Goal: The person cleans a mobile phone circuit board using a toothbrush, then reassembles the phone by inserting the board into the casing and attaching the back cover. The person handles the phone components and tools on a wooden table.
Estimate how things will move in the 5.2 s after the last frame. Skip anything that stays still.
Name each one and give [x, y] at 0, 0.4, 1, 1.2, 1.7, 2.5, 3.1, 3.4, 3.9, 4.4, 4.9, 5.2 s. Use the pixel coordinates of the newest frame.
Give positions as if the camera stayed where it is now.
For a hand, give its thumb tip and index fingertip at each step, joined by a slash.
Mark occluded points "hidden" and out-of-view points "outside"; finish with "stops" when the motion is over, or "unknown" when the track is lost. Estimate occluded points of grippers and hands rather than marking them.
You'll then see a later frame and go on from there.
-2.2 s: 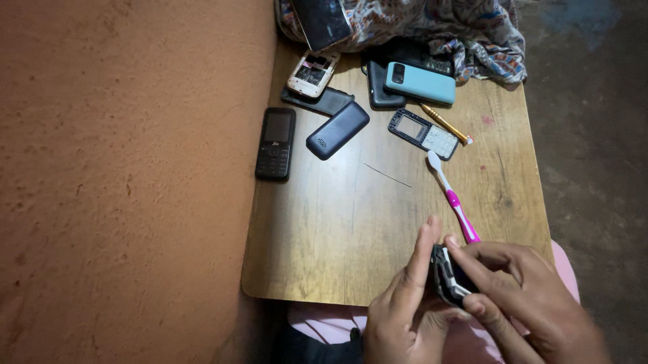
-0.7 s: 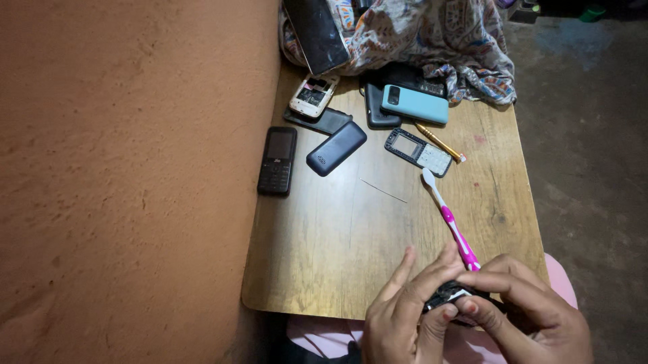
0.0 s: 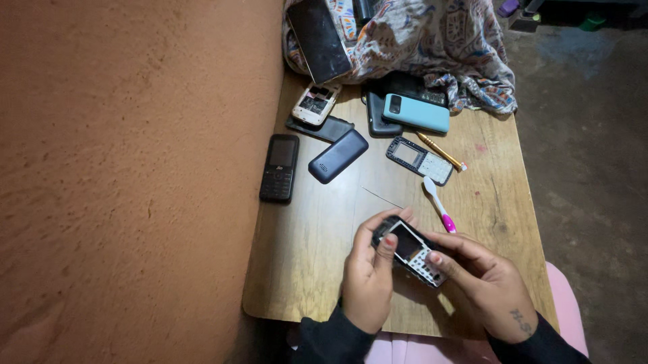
black keypad phone body with circuit board: [411, 251] [407, 242] [395, 237] [396, 237] [395, 236] [403, 246] [394, 240] [400, 235] [396, 236] [394, 234] [415, 235] [427, 241]
left hand: [389, 233]/[397, 212] [387, 223]/[391, 202] [381, 215]/[383, 199] [383, 214]/[387, 199] [381, 214]/[388, 197] [388, 225]/[397, 200] [393, 216]/[390, 201] [387, 214]/[385, 200] [384, 211]/[384, 190] [395, 214]/[388, 196] [399, 222]/[400, 192] [400, 226]/[408, 201]
right hand: [436, 258]/[425, 238] [431, 252]/[425, 238] [409, 258]/[407, 234] [405, 265]/[400, 236] [404, 262]/[398, 236] [425, 248]/[399, 234] [412, 255]/[403, 231] [413, 259]/[410, 224] [408, 260]/[407, 223] [404, 261]/[404, 225] [424, 252]/[440, 224] [414, 249]/[438, 223]

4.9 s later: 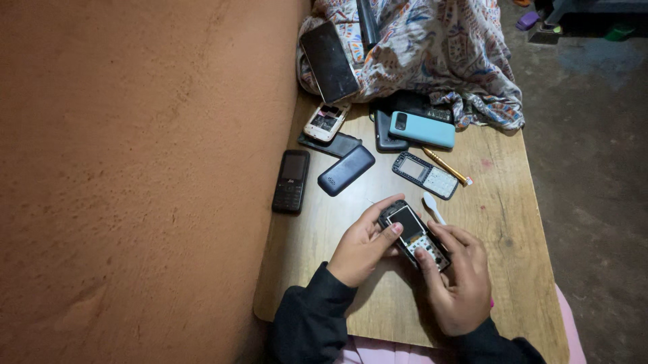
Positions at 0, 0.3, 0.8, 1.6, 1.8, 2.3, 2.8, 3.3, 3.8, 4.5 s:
black keypad phone body with circuit board: [414, 237] [425, 242] [427, 245] [422, 243] [421, 244] [421, 248] [417, 251] [408, 254] [418, 253] [423, 258]
left hand: [399, 225]/[402, 197] [400, 228]/[410, 206] [398, 226]/[412, 207] [411, 239]/[417, 208] [409, 241]/[417, 210] [408, 241]/[414, 218] [410, 234]/[410, 221] [401, 221]/[405, 211] [403, 228]/[411, 225] [402, 230]/[406, 227]
right hand: [421, 252]/[435, 226] [412, 250]/[434, 225] [414, 252]/[435, 229] [416, 255]/[429, 231] [412, 253]/[428, 231] [431, 248]/[435, 224] [427, 248]/[428, 240] [421, 247]/[411, 256] [433, 240]/[418, 249] [437, 243]/[415, 256]

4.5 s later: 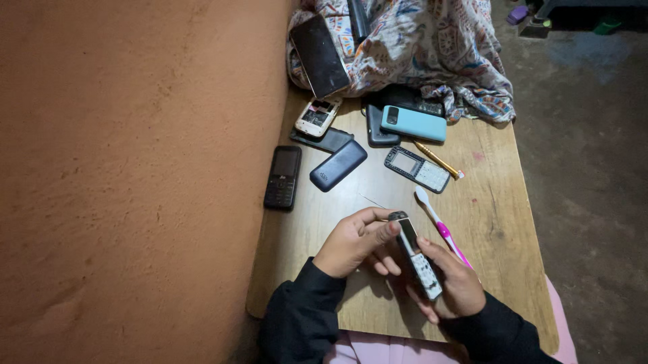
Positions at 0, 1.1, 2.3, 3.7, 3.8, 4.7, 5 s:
black keypad phone body with circuit board: [415, 255] [421, 245] [368, 212] [375, 215] [383, 231] [398, 233] [402, 229]
phone front cover with keypad: [416, 169] [416, 169] [416, 169] [406, 195] [389, 212] [406, 225] [406, 223]
pink and white toothbrush: [444, 232] [444, 232] [444, 232] [442, 258] hidden hidden hidden
left hand: [393, 228]/[398, 224] [407, 240]/[414, 219] [350, 197]/[361, 202] [357, 201]/[369, 202] [364, 206]/[374, 198] [384, 232]/[380, 190] [388, 237]/[381, 192]
right hand: [429, 240]/[408, 253] [422, 262]/[434, 251] [438, 218]/[443, 201] [420, 180]/[410, 185] [407, 197]/[399, 193] [397, 243]/[408, 202] [399, 241]/[410, 200]

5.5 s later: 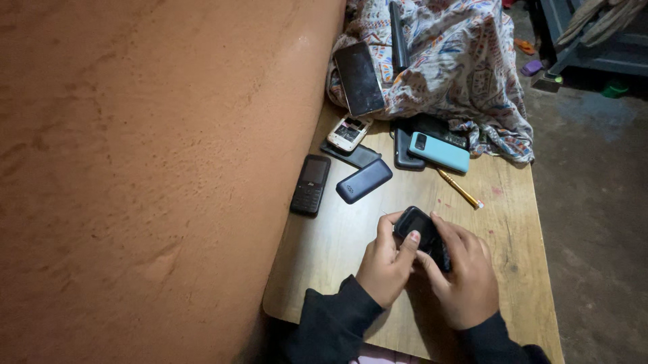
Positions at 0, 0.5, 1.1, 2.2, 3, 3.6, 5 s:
black keypad phone body with circuit board: [421, 243] [425, 245] [436, 250] [443, 249] [442, 258] [429, 259] [451, 258]
phone front cover with keypad: [424, 238] [428, 240] [439, 245] [443, 252] [442, 261] [431, 257] [452, 254]
left hand: [414, 235]/[408, 219] [425, 237]/[420, 223] [429, 243]/[429, 216] [431, 251]/[425, 237] [436, 255]/[433, 244] [417, 233]/[414, 230] [440, 263]/[436, 244]
right hand: [420, 254]/[435, 215] [423, 260]/[445, 225] [427, 263]/[452, 227] [463, 263]/[465, 245] [455, 261]/[455, 248] [475, 250]/[449, 244] [481, 266]/[478, 257]

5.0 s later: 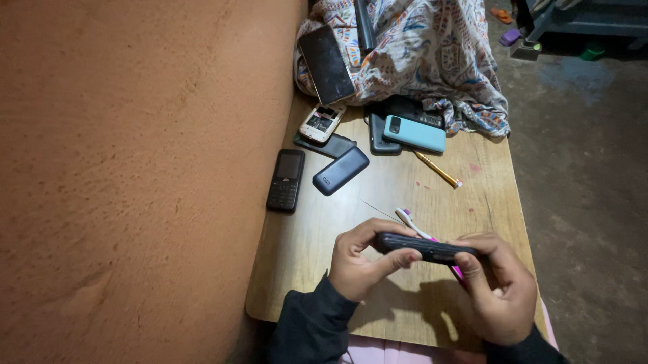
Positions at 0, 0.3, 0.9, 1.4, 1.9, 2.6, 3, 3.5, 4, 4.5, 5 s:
black keypad phone body with circuit board: [427, 249] [422, 251] [418, 250] [422, 249] [423, 252] [405, 243] [392, 240] [388, 236] [392, 233] [395, 235] [405, 237]
small white and red SIM card: [460, 183] [460, 183] [460, 183] [460, 183] [460, 183] [460, 183] [460, 184] [462, 200] [472, 211] [436, 241] [419, 237]
left hand: [414, 255]/[410, 235] [419, 264]/[414, 243] [418, 262]/[412, 243] [413, 263]/[413, 237] [414, 254]/[412, 240] [393, 234]/[397, 241] [375, 220]/[381, 229] [371, 218]/[378, 225] [378, 222]/[381, 225] [381, 226]/[383, 226] [392, 232]/[391, 230]
right hand: [459, 254]/[456, 244] [444, 265]/[441, 245] [440, 260]/[440, 244] [442, 258]/[446, 244] [439, 259]/[443, 246] [463, 248]/[451, 244] [462, 185]/[461, 175] [462, 200]/[472, 198] [481, 219]/[475, 211] [448, 245]/[438, 234] [431, 242]/[427, 229]

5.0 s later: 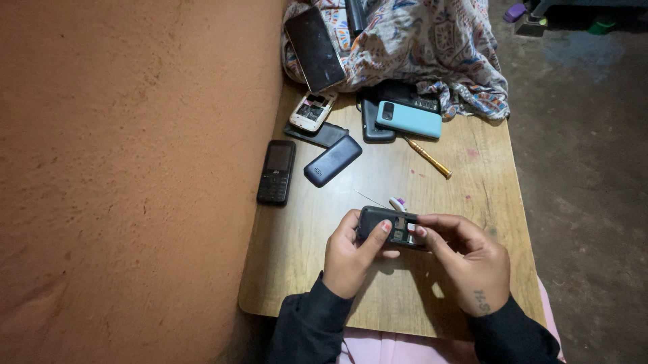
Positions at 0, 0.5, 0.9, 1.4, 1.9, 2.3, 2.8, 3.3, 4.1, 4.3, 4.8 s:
black keypad phone body with circuit board: [399, 227] [403, 230] [406, 233] [406, 233] [403, 228] [404, 220] [403, 219] [405, 222] [408, 244] stops
small white and red SIM card: [412, 227] [411, 227] [414, 229] [414, 229] [402, 222] [407, 214] [410, 214] [411, 216] [418, 243] [418, 246] [414, 248]
left hand: [386, 223]/[385, 220] [391, 228]/[388, 226] [394, 232]/[389, 230] [398, 234]/[391, 226] [395, 236]/[393, 214] [396, 230]/[394, 210] [399, 229]/[395, 208] [402, 237]/[396, 215] [402, 241]/[396, 215] [400, 239]/[395, 206] [397, 237]/[395, 205]
right hand: [427, 232]/[423, 218] [424, 231]/[424, 219] [425, 232]/[426, 222] [422, 230]/[425, 212] [417, 254]/[411, 218] [420, 232]/[429, 208] [421, 225]/[425, 215] [423, 218]/[428, 215] [436, 249]/[425, 228] [433, 249]/[421, 238] [429, 254]/[420, 243]

